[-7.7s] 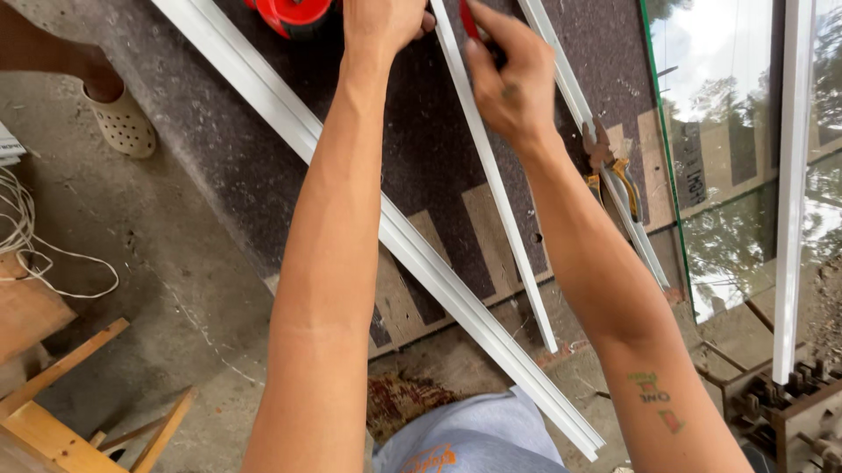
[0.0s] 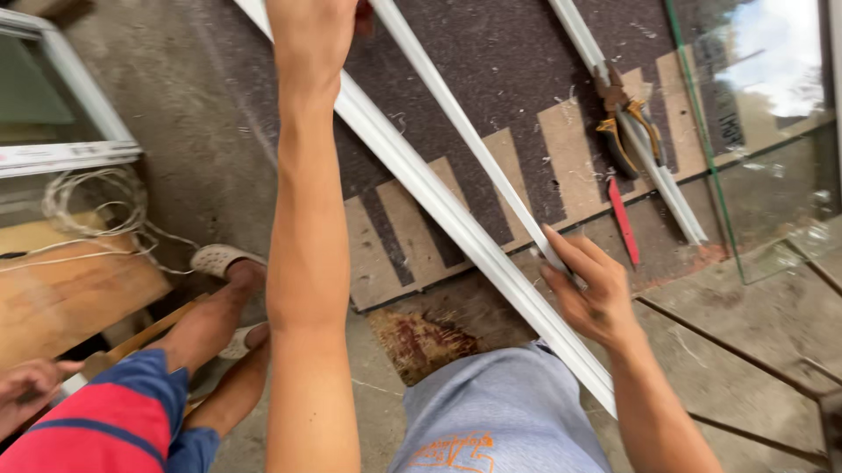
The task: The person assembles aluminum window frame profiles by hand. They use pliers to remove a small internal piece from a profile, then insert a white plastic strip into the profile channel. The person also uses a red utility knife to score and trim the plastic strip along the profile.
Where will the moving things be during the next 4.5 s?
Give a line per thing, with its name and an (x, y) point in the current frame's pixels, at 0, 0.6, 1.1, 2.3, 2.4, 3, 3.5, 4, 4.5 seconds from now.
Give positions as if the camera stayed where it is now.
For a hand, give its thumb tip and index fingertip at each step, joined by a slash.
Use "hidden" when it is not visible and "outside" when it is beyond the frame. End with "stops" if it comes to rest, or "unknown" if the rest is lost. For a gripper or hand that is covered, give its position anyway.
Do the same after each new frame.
thin white plastic strip: (474, 142) (412, 297) (424, 328) (521, 307) (515, 287) (512, 199) (512, 186) (522, 190) (523, 187)
red utility knife: (622, 221) (622, 221) (622, 221) (622, 221) (622, 221) (622, 221) (588, 175) (493, 50) (470, 16)
right hand: (545, 266)/(546, 229) (587, 337)/(580, 304) (585, 344)/(578, 318) (532, 330)/(519, 287) (530, 313)/(521, 273) (512, 210)/(515, 184) (582, 191)/(598, 173) (499, 75)/(496, 49) (468, 43)/(464, 18)

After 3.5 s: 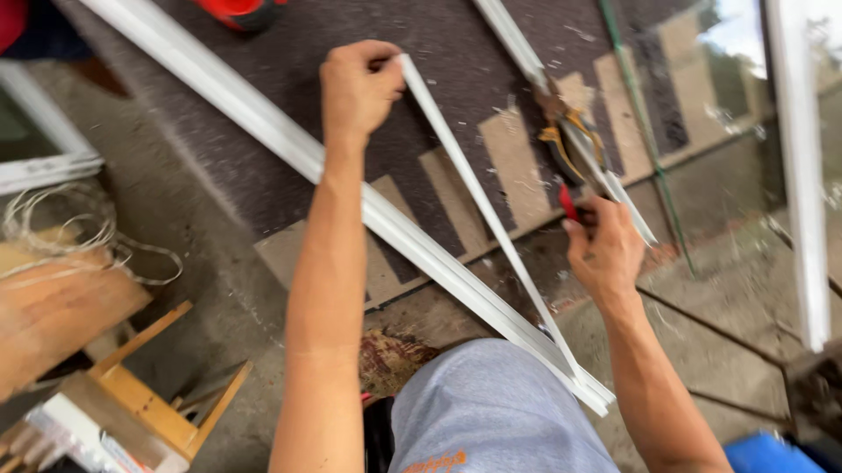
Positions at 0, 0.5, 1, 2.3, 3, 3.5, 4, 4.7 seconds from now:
red utility knife: (574, 214) (466, 103) (438, 73) (480, 182) (430, 79) (432, 76) (470, 151) (456, 117)
left hand: (399, 59)/(404, 53) (415, 63)/(417, 63) (414, 65)/(416, 63) (404, 58)/(404, 61) (405, 59)/(406, 60) (407, 58)/(408, 60) (406, 62)/(408, 62) (397, 32)/(393, 30)
right hand: (570, 225)/(586, 207) (477, 116)/(473, 91) (443, 86)/(438, 61) (484, 185)/(477, 167) (435, 87)/(429, 63) (434, 83)/(429, 63) (475, 161)/(465, 142) (458, 123)/(451, 105)

